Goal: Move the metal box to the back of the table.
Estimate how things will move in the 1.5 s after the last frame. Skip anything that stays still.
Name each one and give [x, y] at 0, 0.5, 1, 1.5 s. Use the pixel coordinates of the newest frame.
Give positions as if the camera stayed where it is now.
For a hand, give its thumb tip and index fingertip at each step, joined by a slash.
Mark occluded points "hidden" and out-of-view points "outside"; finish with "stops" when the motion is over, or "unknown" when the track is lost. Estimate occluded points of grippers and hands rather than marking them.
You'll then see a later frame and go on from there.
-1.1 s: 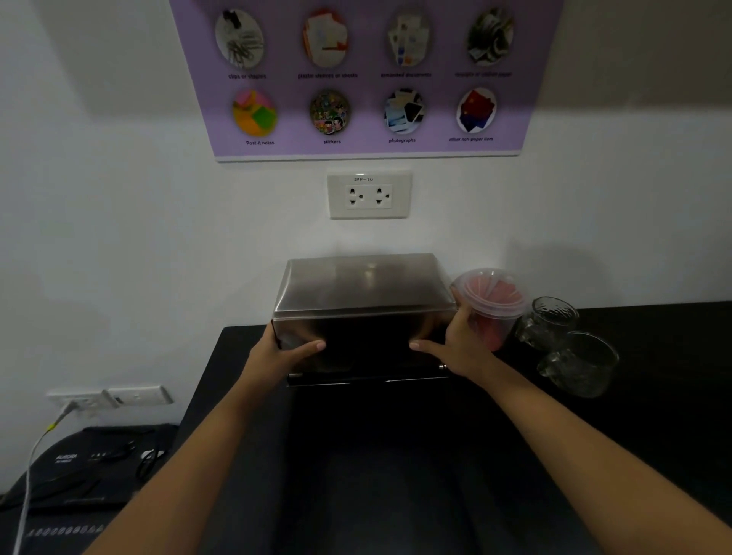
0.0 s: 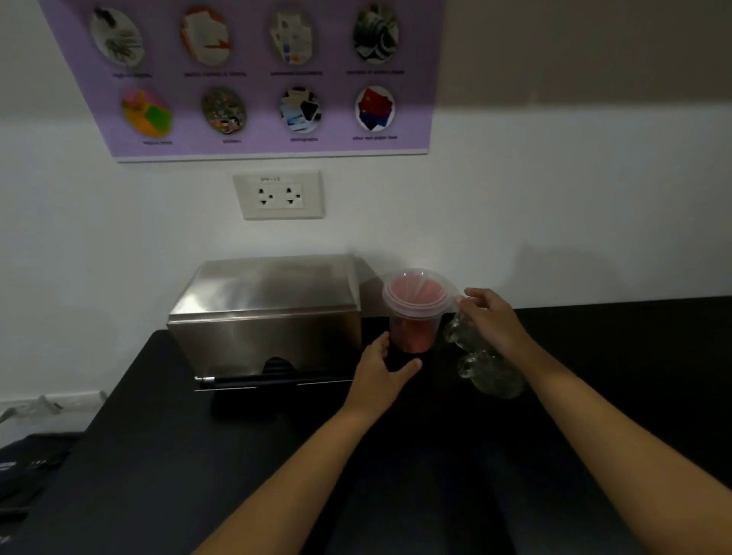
left hand: [420, 363]/[388, 331] [405, 306]/[392, 300] [397, 311]/[385, 308] [399, 315]/[389, 309]
right hand: [455, 294]/[461, 288] [437, 288]/[436, 288] [431, 295]/[431, 295] [434, 294]/[436, 295]

